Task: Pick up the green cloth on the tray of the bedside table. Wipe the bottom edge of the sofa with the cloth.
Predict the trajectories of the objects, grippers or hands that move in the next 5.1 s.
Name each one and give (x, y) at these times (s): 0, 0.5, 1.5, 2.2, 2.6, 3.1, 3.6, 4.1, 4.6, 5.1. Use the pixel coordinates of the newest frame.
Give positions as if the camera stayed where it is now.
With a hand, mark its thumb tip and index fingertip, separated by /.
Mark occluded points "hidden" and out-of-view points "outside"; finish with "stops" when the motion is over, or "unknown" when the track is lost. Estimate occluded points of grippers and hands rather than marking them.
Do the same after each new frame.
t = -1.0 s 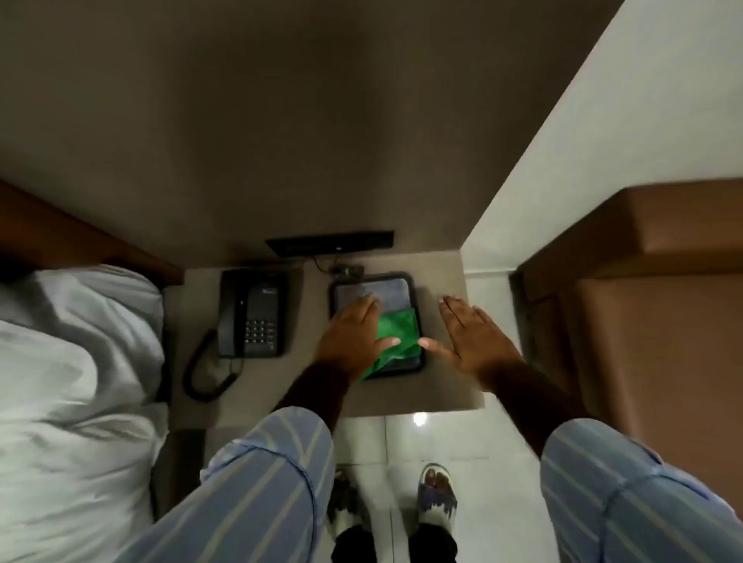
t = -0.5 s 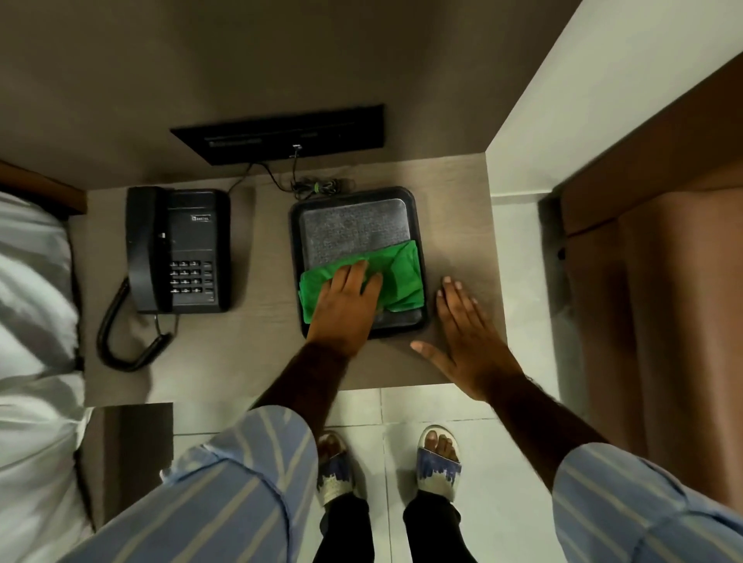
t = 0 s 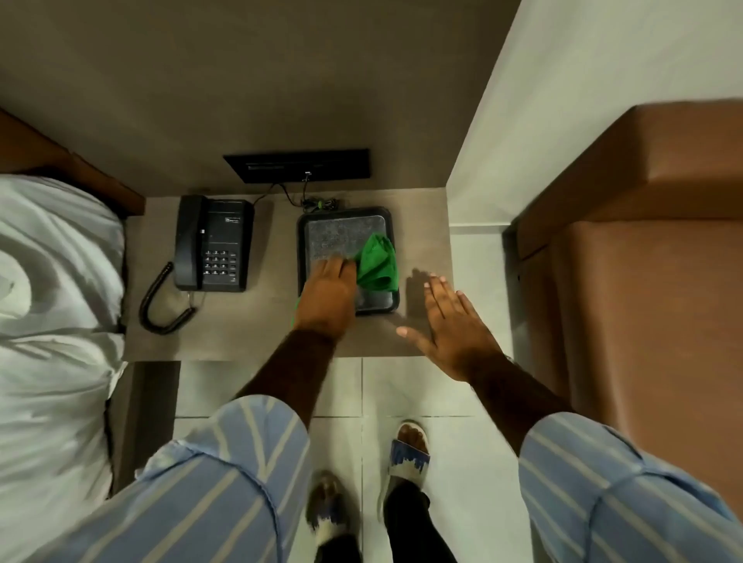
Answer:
green cloth: (369, 267) (398, 423) (530, 532) (555, 523) outside outside outside outside outside (554, 537)
left hand: (349, 295)/(348, 271) (370, 436)/(372, 400) (526, 536)/(519, 528) (559, 525)/(555, 520) outside outside outside outside outside (559, 540)/(553, 529)
right hand: (404, 324)/(428, 284) (474, 535)/(498, 415) (615, 561)/(654, 529) stops

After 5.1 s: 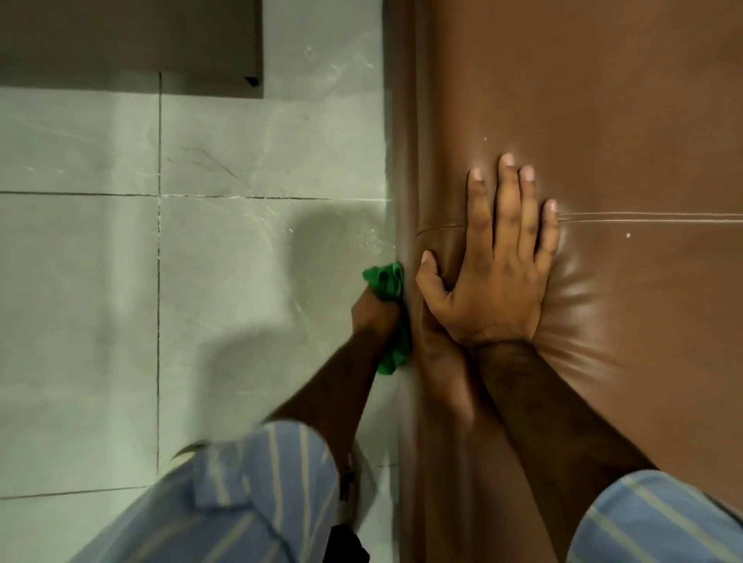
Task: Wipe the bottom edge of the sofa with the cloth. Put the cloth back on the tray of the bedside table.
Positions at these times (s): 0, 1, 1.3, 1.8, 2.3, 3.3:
green cloth: (389, 296) (390, 327) (393, 283) (394, 348) (204, 262) outside
left hand: (398, 304)/(396, 298) (392, 322)/(391, 319) (400, 306)/(398, 297) (398, 375)/(397, 364) (158, 294)/(184, 258) outside
right hand: (432, 245)/(495, 166) (433, 243)/(494, 166) (433, 242)/(494, 163) (433, 244)/(493, 162) (282, 222)/(358, 134) outside

